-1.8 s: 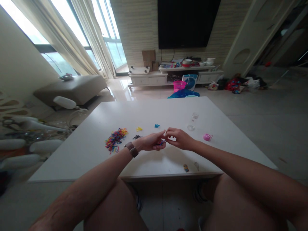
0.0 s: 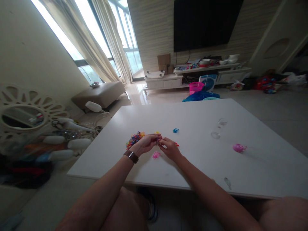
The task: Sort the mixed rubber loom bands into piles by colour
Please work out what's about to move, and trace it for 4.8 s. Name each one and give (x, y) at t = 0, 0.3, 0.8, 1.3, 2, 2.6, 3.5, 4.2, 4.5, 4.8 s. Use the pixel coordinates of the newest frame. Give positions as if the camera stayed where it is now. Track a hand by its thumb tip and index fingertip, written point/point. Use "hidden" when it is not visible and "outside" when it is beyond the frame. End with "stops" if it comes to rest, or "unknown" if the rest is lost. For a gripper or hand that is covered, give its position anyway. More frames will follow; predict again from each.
small bunch of mixed loom bands: (158, 141) (158, 139) (152, 136) (154, 139) (159, 139) (158, 140) stops
blue loom band: hidden hidden hidden hidden hidden hidden hidden (165, 137) (177, 130) (176, 131)
left hand: (159, 138)/(161, 135) (159, 137)/(160, 134) (151, 137)/(154, 132) (152, 137)/(155, 133) (160, 137)/(161, 134) (159, 139)/(158, 135) (159, 138)/(159, 134) (159, 139)/(160, 139) stops
right hand: (159, 145)/(157, 146) (160, 145)/(158, 146) (161, 141)/(160, 143) (160, 142)/(159, 143) (160, 142)/(159, 143) (160, 142)/(159, 143) (157, 150)/(159, 150) (165, 136)/(166, 138) (178, 128)/(178, 130) (174, 130)/(174, 129)

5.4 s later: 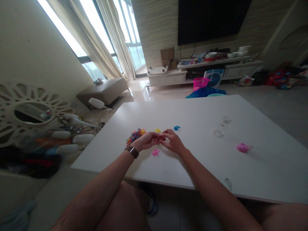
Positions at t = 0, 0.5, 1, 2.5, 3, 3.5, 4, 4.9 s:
left hand: (161, 137)/(165, 134) (160, 140)/(163, 137) (153, 133)/(155, 129) (163, 135)/(161, 134) (154, 151)/(155, 148) (156, 150)/(157, 149) (158, 142)/(157, 142) (162, 134)/(162, 135)
right hand: (160, 141)/(158, 137) (162, 138)/(162, 139) (158, 139)/(158, 137) (163, 134)/(163, 134) (174, 130)/(175, 130) (176, 137)/(175, 138) (171, 134)/(171, 136) (164, 136)/(164, 139)

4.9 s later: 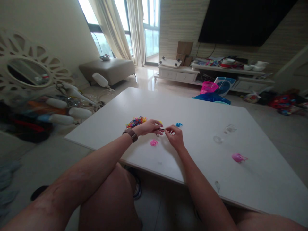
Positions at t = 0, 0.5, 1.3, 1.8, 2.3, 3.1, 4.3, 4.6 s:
left hand: (164, 127)/(163, 128) (156, 126)/(155, 127) (153, 126)/(156, 125) (154, 130)/(156, 128) stops
right hand: (165, 130)/(165, 132) (159, 133)/(160, 134) (159, 135)/(158, 133) (158, 135)/(156, 134) (159, 136)/(157, 135) (158, 136)/(156, 136) (158, 134)/(156, 133) (173, 129)/(171, 131)

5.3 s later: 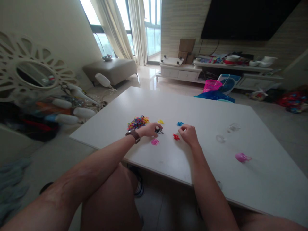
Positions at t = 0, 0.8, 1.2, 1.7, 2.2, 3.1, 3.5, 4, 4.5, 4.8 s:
pink loom band: hidden hidden hidden hidden hidden hidden hidden (140, 120) (140, 122) (149, 133)
left hand: (156, 136)/(162, 130) (144, 118)/(146, 117) (135, 126)/(135, 125) (139, 129)/(140, 125) (135, 123)/(135, 122) (135, 121)/(134, 117) (134, 121)/(134, 117) (137, 121)/(138, 118) (142, 123)/(140, 122) (150, 135)/(150, 134)
right hand: (181, 130)/(180, 133) (162, 134)/(162, 137) (161, 132)/(161, 135) (159, 134)/(159, 137) (159, 134)/(159, 138) (159, 135)/(159, 138) (159, 135)/(159, 139) (159, 135)/(159, 140) (159, 135)/(159, 139) (160, 133)/(160, 137)

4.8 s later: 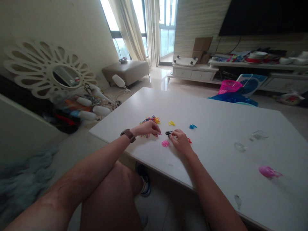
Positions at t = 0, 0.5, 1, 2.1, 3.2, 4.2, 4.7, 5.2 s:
pink loom band: (160, 134) (167, 141) (166, 143) hidden hidden hidden hidden hidden
left hand: (161, 135)/(160, 135) (164, 142)/(168, 141) (167, 134)/(167, 136) (151, 125)/(151, 125) (153, 125)/(154, 125) (152, 124)/(152, 124) (151, 132)/(151, 130) (151, 133)/(153, 130)
right hand: (170, 135)/(170, 138) (171, 134)/(172, 138) (171, 134)/(171, 138) (162, 148)/(160, 146) (174, 139)/(173, 141) stops

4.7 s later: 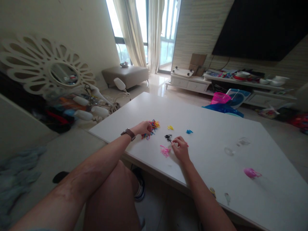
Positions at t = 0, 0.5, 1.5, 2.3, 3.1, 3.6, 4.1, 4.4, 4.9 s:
small clump of mixed loom bands: (151, 131) (151, 131) (171, 135) (176, 136) (175, 137) (177, 138) (178, 138) (168, 131) (173, 134)
red loom band: hidden hidden hidden (180, 136) (185, 143) hidden hidden hidden hidden
left hand: (151, 135)/(151, 133) (151, 136)/(153, 133) (173, 139)/(173, 136) (180, 137)/(179, 137) (178, 139)/(177, 136) (179, 139)/(178, 135) (180, 141)/(179, 138) (170, 135)/(169, 132) (176, 139)/(174, 135)
right hand: (173, 142)/(172, 144) (173, 142)/(172, 145) (180, 137)/(180, 137) (179, 136)/(180, 137) (188, 141)/(187, 139) (181, 140)/(181, 138) (178, 140)/(177, 140) (179, 138)/(180, 134) (176, 140)/(176, 140)

